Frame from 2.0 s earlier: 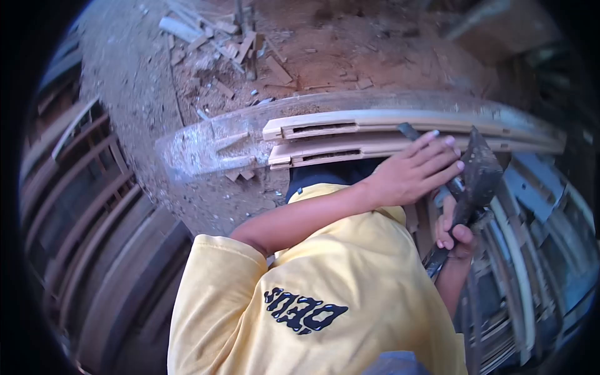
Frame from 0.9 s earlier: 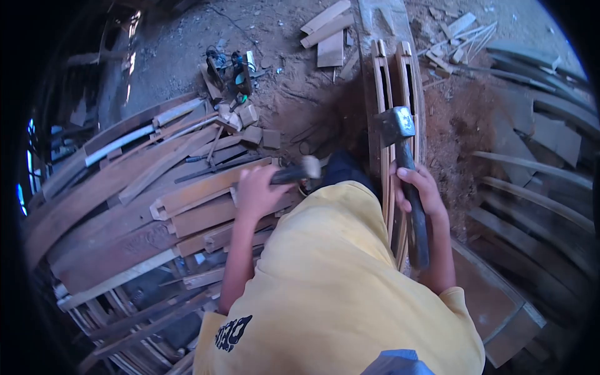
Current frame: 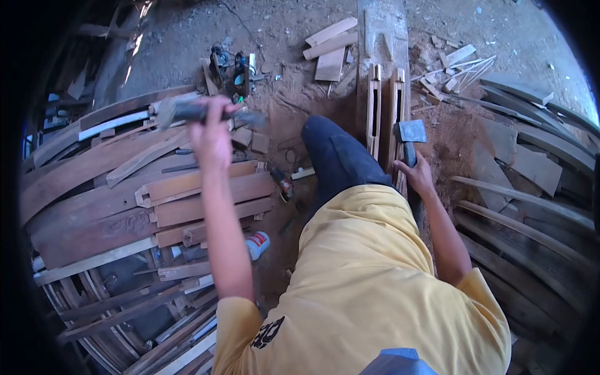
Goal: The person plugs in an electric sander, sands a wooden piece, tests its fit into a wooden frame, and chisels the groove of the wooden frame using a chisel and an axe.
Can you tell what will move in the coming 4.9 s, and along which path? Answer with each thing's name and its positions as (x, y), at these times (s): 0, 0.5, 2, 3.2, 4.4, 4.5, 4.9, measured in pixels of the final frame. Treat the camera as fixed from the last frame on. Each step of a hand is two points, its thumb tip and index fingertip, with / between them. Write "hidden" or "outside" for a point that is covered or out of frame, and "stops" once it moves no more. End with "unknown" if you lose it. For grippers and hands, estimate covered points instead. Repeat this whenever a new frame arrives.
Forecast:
axe with dark handle: (410, 147) (440, 144) (455, 113) (454, 109) (455, 86) (455, 75) (415, 80)
chisel with mushroomed handle: (208, 112) (356, 63) (398, 65) (395, 69) hidden hidden (388, 77)
left hand: (213, 103)/(209, 100) (368, 60)/(364, 55) (408, 70)/(407, 72) (408, 70)/(409, 65) (400, 74)/(400, 67) (397, 74)/(398, 66) (393, 76)/(393, 67)
right hand: (396, 163)/(409, 159) (431, 149)/(434, 152) (441, 118)/(447, 118) (439, 114)/(444, 114) (439, 91)/(444, 95) (431, 73)/(441, 73) (409, 74)/(418, 60)

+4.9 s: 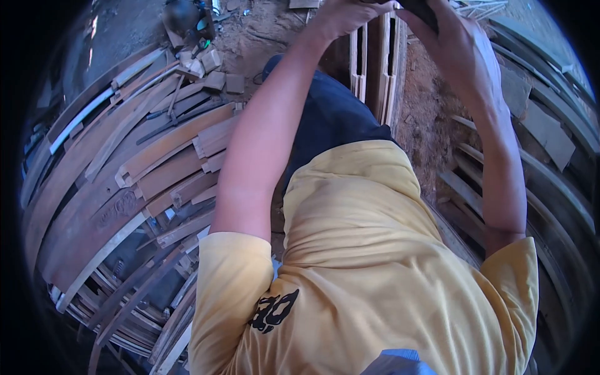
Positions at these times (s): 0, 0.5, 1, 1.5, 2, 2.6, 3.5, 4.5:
axe with dark handle: (419, 11) outside (441, 7) (424, 8) (426, 9) (463, 11) (513, 67) (511, 51)
left hand: (382, 2)/outside outside (392, 3)/outside (393, 1)/outside (390, 7)/outside (391, 5)/outside (398, 7)/(401, 4) (398, 5)/(400, 2)
right hand: (410, 1)/outside (405, 8)/outside (403, 20)/(421, 6) (416, 14)/(429, 7) (407, 13)/(421, 2) (432, 22)/(444, 15) (488, 64)/(489, 75) (482, 48)/(484, 54)

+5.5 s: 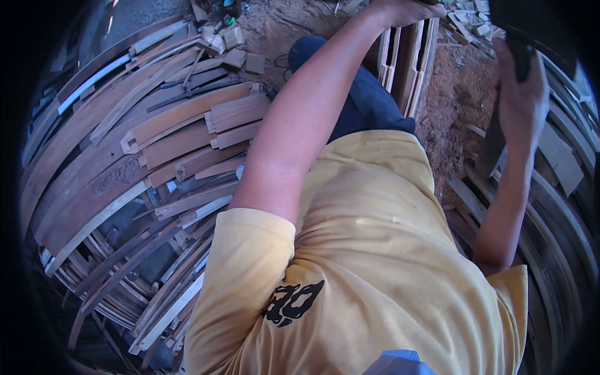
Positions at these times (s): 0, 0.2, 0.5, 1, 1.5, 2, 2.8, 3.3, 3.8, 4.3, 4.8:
axe with dark handle: (523, 47) (493, 30) (485, 26) (453, 17) (469, 27) (507, 46) (518, 43) (465, 27) (474, 35) (490, 24) (510, 47)
chisel with mushroomed handle: (427, 3) (420, 0) outside (404, 4) (405, 3) (414, 3) (430, 5) (408, 4) (410, 11) (413, 7) (416, 3)
left hand: (445, 11)/(451, 6) (441, 11)/(446, 5) (440, 15)/(448, 5) (427, 20)/(436, 7) (423, 9)/(424, 3) outside/(426, 0) (440, 17)/(444, 12) (430, 13)/(436, 2) (414, 27)/(419, 15) outside/(420, 0) (431, 8)/(426, 8)
right hand: (495, 47)/(498, 50) (471, 37)/(487, 31) (467, 39)/(482, 36) (446, 36)/(461, 31) (442, 35)/(457, 32) (479, 48)/(487, 53) (487, 43)/(494, 48) (457, 43)/(475, 41) (449, 49)/(459, 40) (466, 33)/(476, 38) (480, 47)/(487, 55)

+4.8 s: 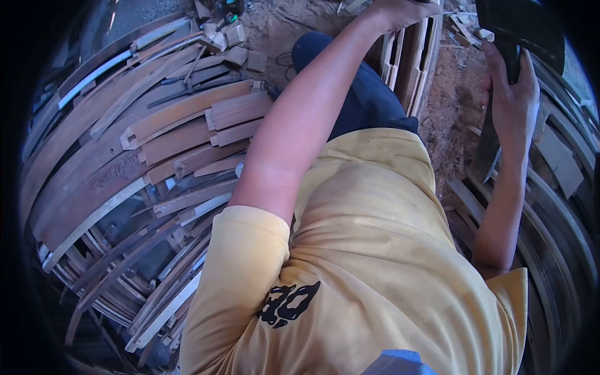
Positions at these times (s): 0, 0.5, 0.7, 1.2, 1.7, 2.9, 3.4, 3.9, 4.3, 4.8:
axe with dark handle: (514, 47) (516, 44) (489, 31) (486, 31) (494, 44) (496, 54) (509, 55) (473, 45) (496, 45) (471, 44)
chisel with mushroomed handle: (421, 3) (426, 6) (417, 7) (414, 7) (412, 8) (428, 11) (433, 15) (406, 7) (411, 13) (407, 18)
left hand: (436, 8)/(431, 8) (441, 21)/(443, 13) (438, 18)/(438, 7) (428, 16)/(433, 9) (432, 27)/(433, 20) (439, 21)/(441, 17) (443, 29)/(448, 25) (433, 23)/(439, 17) (429, 27)/(430, 24) (426, 31)/(430, 26)
right hand: (485, 46)/(491, 55) (478, 46)/(490, 46) (465, 45)/(483, 42) (454, 40)/(473, 38) (452, 50)/(467, 48) (471, 61)/(482, 64) (479, 60)/(487, 65) (454, 62)/(470, 55) (468, 56)/(483, 50) (451, 64)/(464, 59)

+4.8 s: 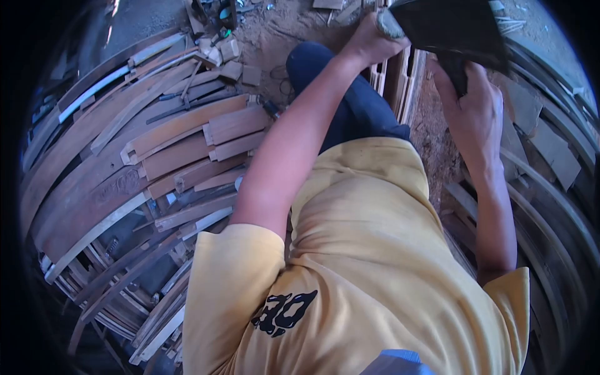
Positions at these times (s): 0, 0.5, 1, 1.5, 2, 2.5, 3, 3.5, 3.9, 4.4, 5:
axe with dark handle: (450, 45) (460, 52) (489, 62) (478, 57) (453, 48) (440, 52) (426, 57) (474, 61) (483, 64) (476, 67) (474, 53)
chisel with mushroomed handle: (389, 25) (394, 14) (392, 21) (395, 22) (394, 26) (391, 29) (382, 39) (395, 51) (398, 13) (391, 21) (402, 23)
left hand: (409, 37)/(412, 32) (405, 27)/(404, 25) (410, 29)/(408, 23) (409, 32)/(408, 25) (414, 44)/(420, 36) (414, 47)/(415, 38) (401, 48)/(403, 42) (413, 59)/(409, 50) (412, 19)/(408, 23) (407, 33)/(404, 34) (417, 36)/(418, 31)
right hand: (431, 68)/(444, 61) (437, 66)/(451, 62) (461, 66)/(470, 70) (451, 65)/(459, 70) (437, 74)/(454, 63) (431, 78)/(445, 68) (421, 82)/(434, 77) (450, 74)/(462, 72) (459, 74)/(466, 77) (450, 76)/(458, 78) (445, 70)/(455, 66)

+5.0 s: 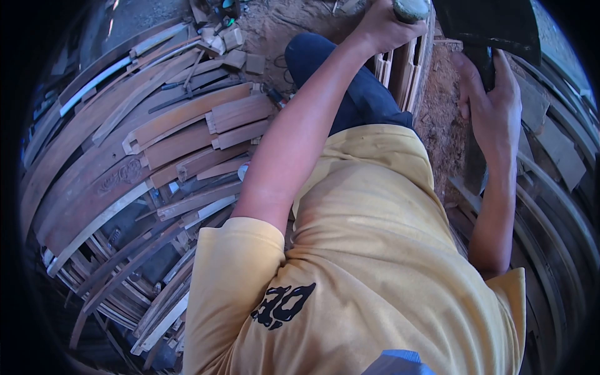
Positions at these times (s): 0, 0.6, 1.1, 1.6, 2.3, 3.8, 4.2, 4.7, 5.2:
axe with dark handle: (483, 42) (470, 31) (460, 56) (454, 45) (498, 70) (454, 10) outside outside outside
chisel with mushroomed handle: (409, 11) (406, 15) (393, 27) (388, 1) (409, 8) (247, 2) (272, 42) (423, 73) (417, 64)
left hand: (424, 25)/(425, 19) (424, 31)/(429, 19) (412, 51)/(413, 41) (411, 16)/(405, 21) (424, 17)/(422, 11) outside (294, 27)/(285, 22) (421, 105)/(430, 98) outside
right hand: (453, 57)/(463, 54) (441, 55)/(459, 43) (435, 74)/(449, 68) (445, 79)/(457, 68) (473, 73)/(477, 77) outside outside (435, 78)/(416, 74) (424, 73)/(421, 69)

